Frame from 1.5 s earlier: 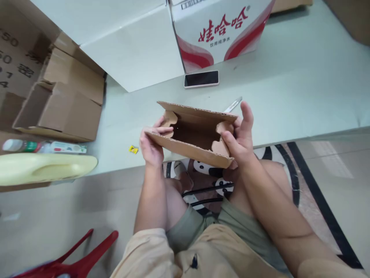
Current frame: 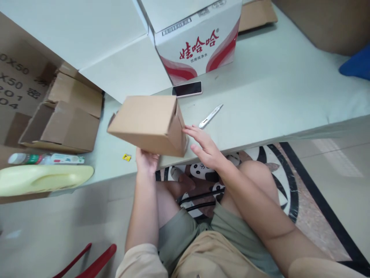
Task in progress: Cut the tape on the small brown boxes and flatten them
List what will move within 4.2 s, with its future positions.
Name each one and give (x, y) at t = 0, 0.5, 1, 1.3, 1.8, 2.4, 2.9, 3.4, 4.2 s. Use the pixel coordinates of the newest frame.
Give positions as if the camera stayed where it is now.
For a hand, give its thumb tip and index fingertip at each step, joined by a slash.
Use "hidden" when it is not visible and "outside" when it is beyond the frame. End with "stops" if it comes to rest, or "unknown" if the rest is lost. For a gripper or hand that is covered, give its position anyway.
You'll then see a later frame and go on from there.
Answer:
small brown cardboard box: (149, 125) (180, 122) (171, 128) (171, 129) (170, 129) (175, 130) (175, 128) stops
white utility knife: (210, 117) (210, 117) (210, 117) (212, 116) (208, 119) (208, 133) (205, 155) stops
right hand: (190, 146)/(181, 132) (198, 139)/(191, 125) (194, 139)/(187, 131) (202, 125)/(202, 118) (211, 131)/(211, 123) (214, 149)/(205, 142) (211, 162)/(199, 162) stops

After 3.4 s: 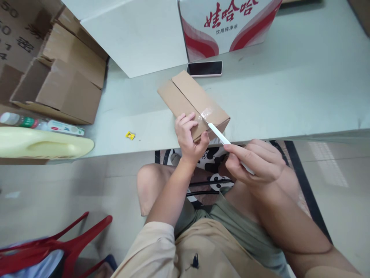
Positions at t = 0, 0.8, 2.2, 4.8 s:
small brown cardboard box: (193, 105) (195, 104) (177, 121) (177, 123)
white utility knife: (225, 142) (226, 141) (213, 112) (213, 112)
right hand: (233, 152)/(221, 149) (233, 150)/(219, 147) (206, 124)/(203, 115) (243, 101)/(219, 105)

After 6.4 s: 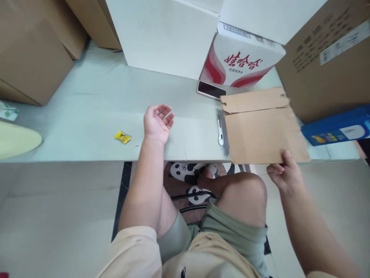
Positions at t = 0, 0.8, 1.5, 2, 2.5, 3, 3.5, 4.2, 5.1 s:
small brown cardboard box: (263, 127) (270, 76) stops
small brown cardboard box: (32, 62) (32, 62) (32, 62) (31, 49) (185, 105) (196, 132) (201, 141) (192, 94) (196, 119)
left hand: (157, 105)/(163, 106) (161, 105)/(161, 106) (110, 110)/(106, 113) (110, 111)/(104, 117) (118, 99)/(116, 96) (144, 93)/(155, 105) (181, 105)/(182, 105) (157, 100)/(171, 113) (186, 121)/(195, 119)
right hand: (282, 149)/(282, 156) (255, 117)/(254, 117) (124, 88)/(119, 78) (49, 56)/(45, 51) (206, 114)/(201, 103) (219, 142)/(232, 126) (238, 148)/(222, 141) (214, 153)/(217, 126) (220, 130)/(221, 124)

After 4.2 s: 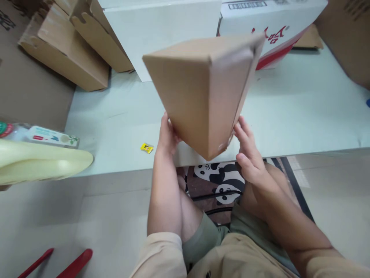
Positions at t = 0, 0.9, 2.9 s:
small brown cardboard box: (202, 93) (212, 118) (217, 116)
white utility knife: (240, 127) (240, 127) (274, 133)
left hand: (169, 109)/(184, 117) (199, 127)/(208, 121) (206, 133)/(217, 127)
right hand: (234, 156)/(234, 126) (240, 126)/(240, 119) (278, 146)/(269, 139)

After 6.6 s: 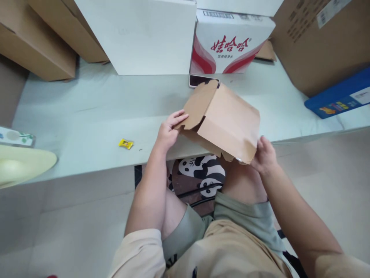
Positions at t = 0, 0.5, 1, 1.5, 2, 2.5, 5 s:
small brown cardboard box: (223, 122) (229, 135) (325, 44) (263, 49) (263, 49) hidden hidden
small brown cardboard box: (78, 32) (78, 32) (78, 32) (78, 32) (78, 32) (66, 47) (183, 101)
left hand: (186, 126)/(189, 116) (186, 123)/(182, 112) (191, 120)/(190, 118) (184, 121)/(180, 118) (156, 122)/(153, 120) (146, 118)/(141, 120) unknown
right hand: (261, 135)/(242, 138) (260, 151)/(255, 149) (298, 80)/(307, 81) (239, 113)/(237, 112) (154, 102)/(149, 98) (53, 55)/(46, 38) (229, 148)/(232, 124)

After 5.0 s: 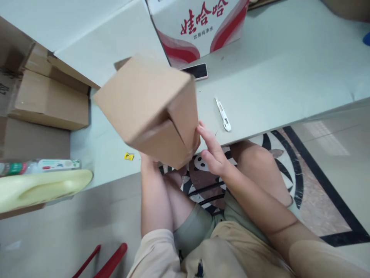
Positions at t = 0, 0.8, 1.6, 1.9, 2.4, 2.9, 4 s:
small brown cardboard box: (151, 112) (190, 114) (185, 116) (189, 114) (189, 111) stops
white utility knife: (223, 114) (223, 114) (216, 118) (245, 110) (257, 162) hidden (222, 158)
right hand: (200, 155)/(194, 129) (217, 137)/(210, 120) (221, 125)/(217, 124) (253, 119)/(246, 115) (276, 178)/(257, 166) unknown

